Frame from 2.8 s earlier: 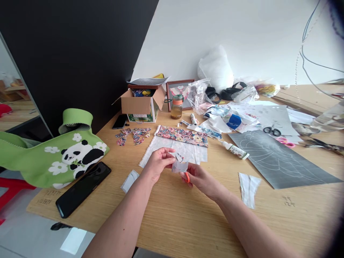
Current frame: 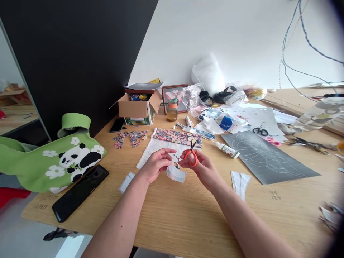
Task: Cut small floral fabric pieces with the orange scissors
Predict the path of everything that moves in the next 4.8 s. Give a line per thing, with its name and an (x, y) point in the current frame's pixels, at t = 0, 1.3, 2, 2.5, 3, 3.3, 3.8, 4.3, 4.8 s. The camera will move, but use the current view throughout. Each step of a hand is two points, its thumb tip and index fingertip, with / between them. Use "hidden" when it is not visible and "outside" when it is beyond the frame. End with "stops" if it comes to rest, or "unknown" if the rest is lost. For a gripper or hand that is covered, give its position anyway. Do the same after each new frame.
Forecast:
orange-handled scissors: (190, 155) (187, 161) (189, 158) (190, 156) (183, 163) (178, 171) (179, 172) stops
small white-backed floral fabric piece: (176, 171) (179, 174) (176, 175) (172, 166) (167, 160) stops
left hand: (173, 163)/(176, 153) (178, 169)/(182, 158) (178, 170)/(182, 158) (177, 167)/(178, 157) (172, 160)/(170, 153) (170, 158)/(168, 152) (171, 159)/(170, 153) (170, 158)/(169, 152) (170, 162)/(172, 156)
right hand: (189, 155)/(186, 156) (187, 160)/(185, 166) (190, 158)/(186, 162) (191, 157)/(187, 162) (180, 162)/(181, 167) (175, 174)/(180, 179) stops

